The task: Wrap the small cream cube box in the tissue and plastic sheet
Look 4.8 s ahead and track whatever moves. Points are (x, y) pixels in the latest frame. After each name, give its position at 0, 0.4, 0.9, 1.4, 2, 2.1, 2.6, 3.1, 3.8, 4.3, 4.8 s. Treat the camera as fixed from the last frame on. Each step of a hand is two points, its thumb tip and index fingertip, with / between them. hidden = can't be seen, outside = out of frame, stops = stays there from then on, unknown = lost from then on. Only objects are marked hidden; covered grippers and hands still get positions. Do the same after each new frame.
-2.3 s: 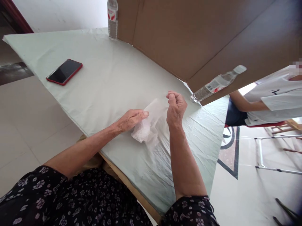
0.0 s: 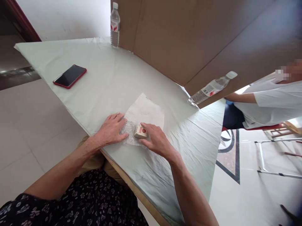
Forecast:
small cream cube box: (141, 131) (176, 131) (178, 133) (178, 133) (176, 132) (173, 130) (143, 125) stops
left hand: (126, 133)/(128, 123) (124, 134)/(124, 122) (136, 131)/(140, 126) (134, 139)/(138, 121) (133, 139)/(138, 120) (133, 139)/(139, 120) (134, 139)/(140, 118) (134, 139)/(139, 118) (131, 137)/(131, 141) (136, 127)/(138, 128) (142, 124)/(140, 126)
right hand: (142, 138)/(140, 126) (174, 133)/(179, 126) (142, 135)/(145, 121) (149, 142)/(153, 123) (175, 135)/(176, 128) (172, 133)/(173, 125) (143, 131)/(142, 118) (144, 131)/(143, 119) (146, 132)/(145, 119) (149, 137)/(150, 123) (149, 127)/(150, 129)

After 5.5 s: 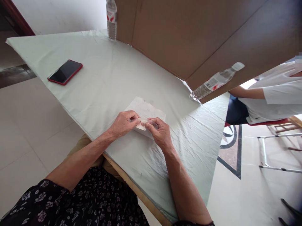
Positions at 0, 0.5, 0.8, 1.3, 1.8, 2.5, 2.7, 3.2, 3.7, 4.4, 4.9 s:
white tissue and plastic wrapping sheet: (145, 116) (146, 119) (146, 121) (146, 122) (144, 120) (142, 118) (142, 118) (143, 119) (143, 118) (144, 117) (149, 116)
left hand: (139, 120)/(138, 124) (140, 124)/(139, 125) (141, 125)/(139, 127) (142, 126)/(139, 126) (131, 135)/(138, 114) (128, 119)/(128, 114) (125, 119)/(121, 113) (125, 122)/(120, 117) (128, 124)/(116, 127) (128, 124)/(122, 126) (134, 125)/(133, 124)
right hand: (145, 123)/(148, 126) (148, 128)/(151, 130) (148, 130)/(152, 132) (157, 126)/(157, 127) (144, 131)/(140, 132) (142, 130)/(139, 129) (139, 132)/(139, 129) (139, 132)/(138, 131) (138, 132)/(138, 130) (139, 132)/(138, 129) (139, 131)/(138, 127)

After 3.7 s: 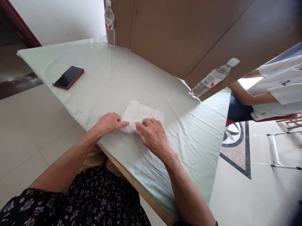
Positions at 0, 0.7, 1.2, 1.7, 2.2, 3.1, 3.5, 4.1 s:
white tissue and plastic wrapping sheet: (142, 116) (142, 116) (147, 114) (149, 116) (149, 116) (150, 122) (150, 121) (145, 118)
left hand: (127, 123)/(116, 126) (128, 123)/(122, 125) (133, 124)/(132, 123) (140, 125)/(140, 127) (138, 128)/(141, 129) (139, 131)/(141, 130) (139, 132)/(141, 132) (139, 132)/(145, 123)
right hand: (138, 131)/(137, 128) (138, 130)/(137, 128) (138, 130)/(137, 125) (143, 131)/(141, 119) (149, 128)/(144, 121) (152, 129)/(163, 120) (150, 127)/(161, 117) (147, 132)/(152, 115)

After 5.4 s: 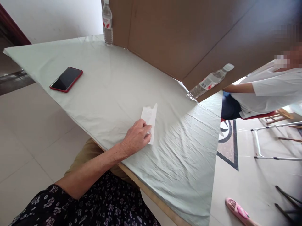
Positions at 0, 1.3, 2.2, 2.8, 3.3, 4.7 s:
white tissue and plastic wrapping sheet: (149, 122) (149, 122) (149, 123) (149, 129) (148, 135) (149, 129)
left hand: (147, 133)/(150, 131) (147, 133)/(149, 130) (148, 134)/(151, 127) (146, 133)/(143, 125) (144, 133)/(145, 130) (149, 131)/(146, 122)

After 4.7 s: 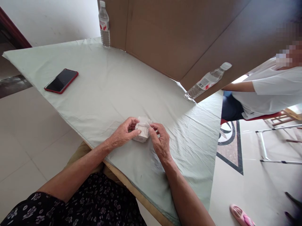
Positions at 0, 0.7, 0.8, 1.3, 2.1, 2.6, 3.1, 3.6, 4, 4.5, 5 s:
small cream cube box: (142, 133) (140, 134) (140, 134) (141, 133) (140, 134) (140, 134) (140, 132) (138, 131) (138, 131) (140, 130) (140, 126)
left hand: (142, 131)/(139, 122) (141, 133)/(141, 128) (142, 132)/(141, 128) (142, 130)/(140, 125) (140, 133)/(140, 115) (140, 133)/(140, 116) (141, 128)/(138, 114) (139, 125)/(139, 115) (138, 124)/(139, 115) (139, 126)/(138, 115) (133, 123)/(134, 115)
right hand: (151, 128)/(149, 126) (146, 125)/(142, 125) (147, 125)/(146, 122) (141, 136)/(149, 117) (145, 130)/(149, 119) (145, 117)/(147, 111) (145, 125)/(144, 119) (146, 131)/(138, 128) (146, 137)/(135, 131) (138, 137)/(141, 119) (138, 131)/(141, 117)

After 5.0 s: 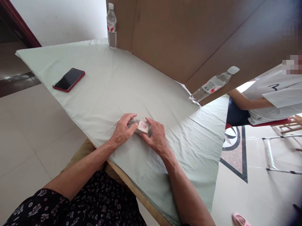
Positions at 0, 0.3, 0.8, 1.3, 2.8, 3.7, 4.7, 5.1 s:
white tissue and plastic wrapping sheet: (143, 127) (143, 127) (141, 126) (141, 127) (147, 118) (148, 119) (150, 127) (147, 127)
left hand: (136, 123)/(138, 116) (137, 126)/(140, 120) (137, 129)/(139, 124) (139, 128)/(139, 124) (143, 132)/(145, 120) (128, 119)/(129, 111) (130, 122)/(131, 123) (126, 126)/(130, 118)
right hand: (141, 132)/(144, 118) (148, 129)/(150, 121) (145, 125)/(144, 123) (145, 122)/(144, 124) (158, 104)/(159, 106) (163, 118)/(163, 114) (151, 117)/(147, 118) (141, 105)/(136, 98)

